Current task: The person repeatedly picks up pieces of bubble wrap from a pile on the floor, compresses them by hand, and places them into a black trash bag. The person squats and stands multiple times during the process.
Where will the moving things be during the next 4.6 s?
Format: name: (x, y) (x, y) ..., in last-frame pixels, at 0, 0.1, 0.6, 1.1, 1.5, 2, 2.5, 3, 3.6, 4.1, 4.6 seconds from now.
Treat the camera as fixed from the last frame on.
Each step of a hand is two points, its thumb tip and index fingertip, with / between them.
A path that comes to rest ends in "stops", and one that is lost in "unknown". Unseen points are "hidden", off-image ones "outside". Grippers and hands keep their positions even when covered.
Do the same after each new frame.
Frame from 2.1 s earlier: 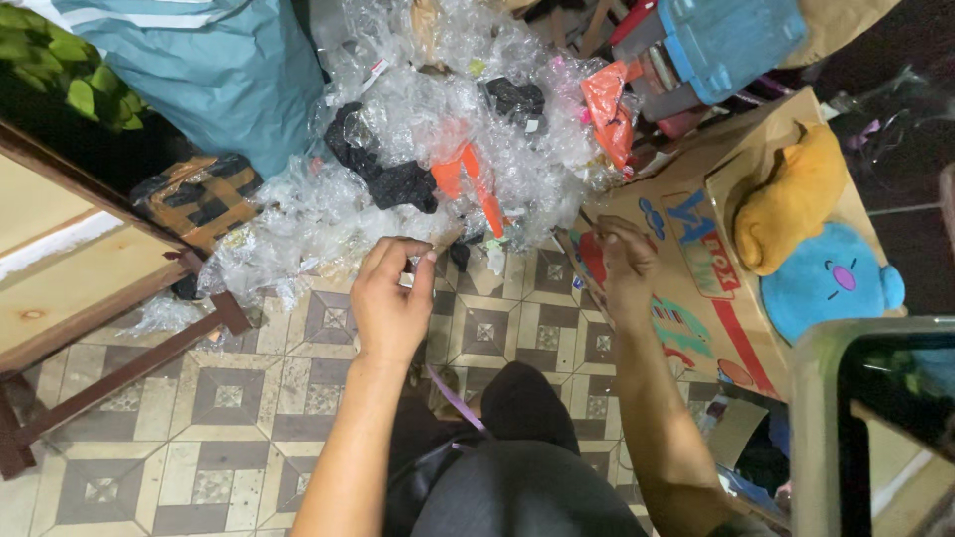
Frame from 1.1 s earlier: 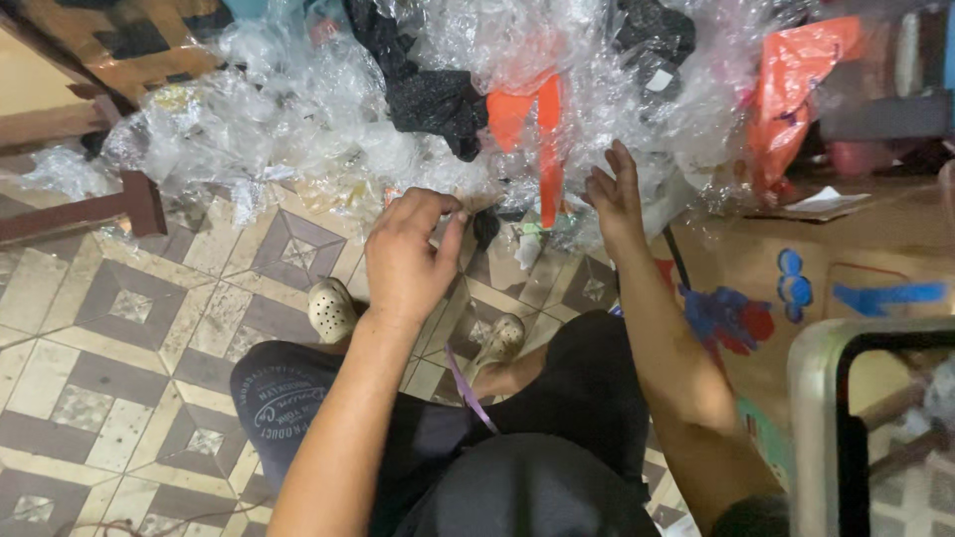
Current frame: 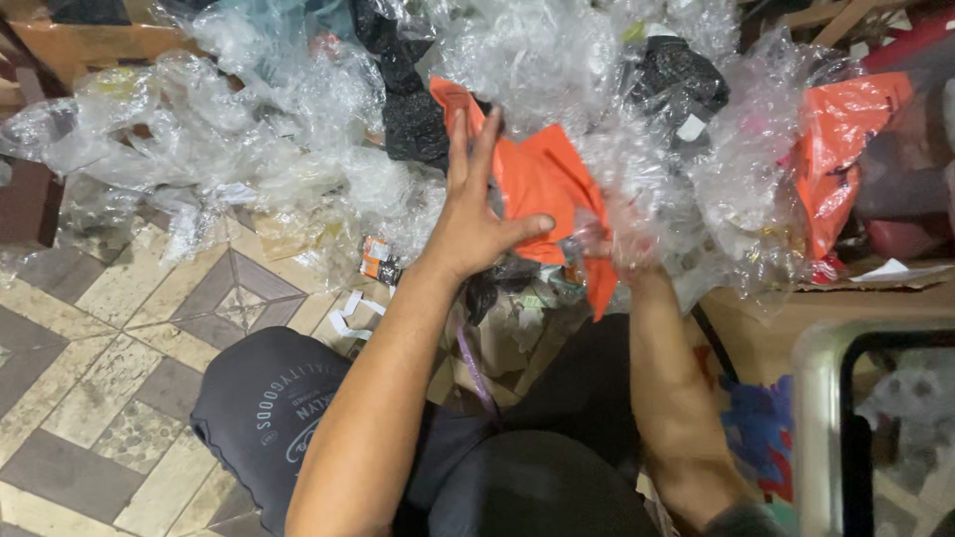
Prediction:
orange plastic wrapper: (534, 179) (527, 197) (508, 212) (447, 169) (450, 184) (467, 197) (564, 244) (606, 238) (756, 327) (917, 225) (714, 101)
clear bubble wrap piece: hidden hidden hidden hidden hidden hidden (607, 218) (677, 215) outside outside outside
left hand: (548, 231)/(500, 115) (561, 265)/(533, 148) (505, 209)/(477, 163) (437, 176)/(408, 124) (437, 188)/(404, 131) (455, 198)/(427, 146) (566, 232)/(560, 174) (611, 203)/(615, 149) (928, 249)/(933, 146) unknown
right hand: (579, 241)/(601, 167) (547, 244)/(557, 175) (627, 198)/(614, 185) (485, 266)/(499, 201) (500, 261)/(499, 238) (493, 252)/(489, 227) (588, 219)/(571, 194) (688, 198)/(671, 190) outside outside outside

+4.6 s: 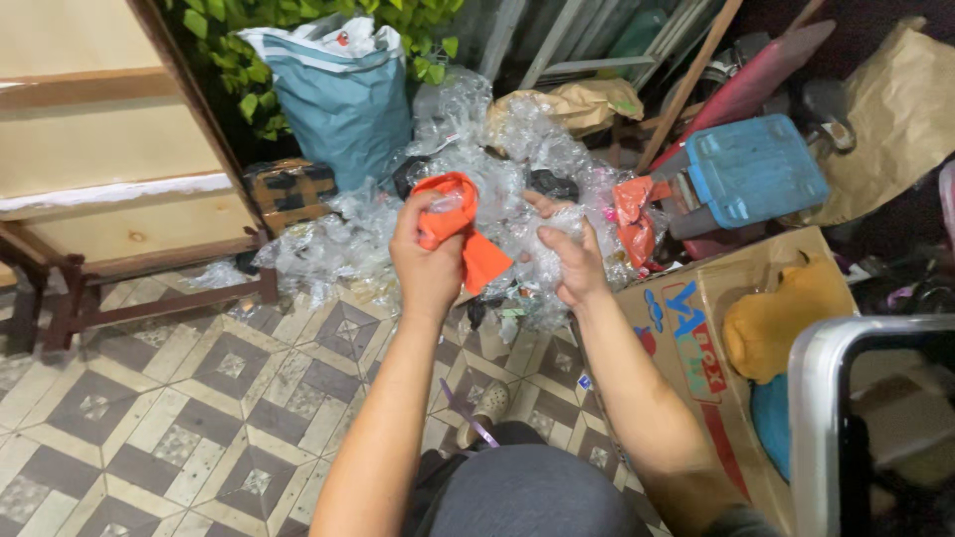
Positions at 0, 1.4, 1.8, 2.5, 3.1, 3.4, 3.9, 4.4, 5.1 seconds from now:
orange plastic wrapper: (455, 227) (331, 296) (266, 328) (89, 367) outside outside outside outside outside
clear bubble wrap piece: (554, 242) (518, 253) (499, 262) (385, 284) (235, 259) (149, 247) outside outside outside
left hand: (472, 235)/(454, 194) (341, 303)/(287, 252) (274, 332)/(211, 282) (102, 370)/(22, 325) outside outside outside outside outside
right hand: (539, 234)/(542, 215) (504, 250)/(542, 207) (482, 258)/(521, 218) (368, 278)/(405, 232) (218, 256)/(234, 209) (132, 248)/(150, 196) outside outside outside

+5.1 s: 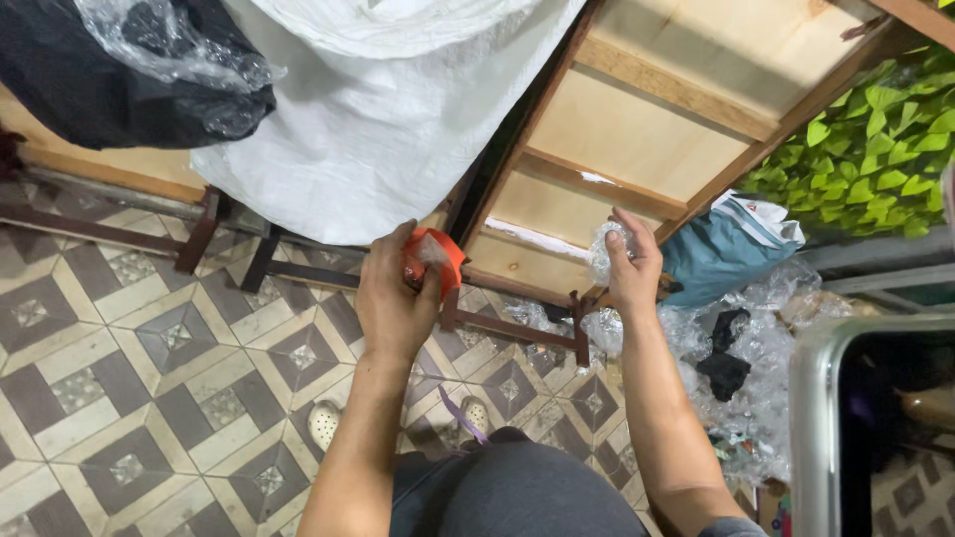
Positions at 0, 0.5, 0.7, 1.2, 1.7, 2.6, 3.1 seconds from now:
orange plastic wrapper: (433, 258) (311, 177) (288, 155) (180, 38) outside outside hidden
clear bubble wrap piece: (609, 251) (520, 208) (488, 189) (424, 115) (350, 74) outside hidden
black trash bag: (131, 75) (131, 75) (131, 75) (131, 75) (131, 75) (220, 12) (295, 8)
left hand: (434, 267)/(405, 215) (317, 192)/(260, 123) (287, 168)/(251, 109) (173, 51)/outside outside outside outside
right hand: (604, 231)/(630, 205) (518, 198)/(567, 162) (487, 173)/(506, 140) (422, 93)/(435, 66) (348, 58)/(352, 40) outside outside

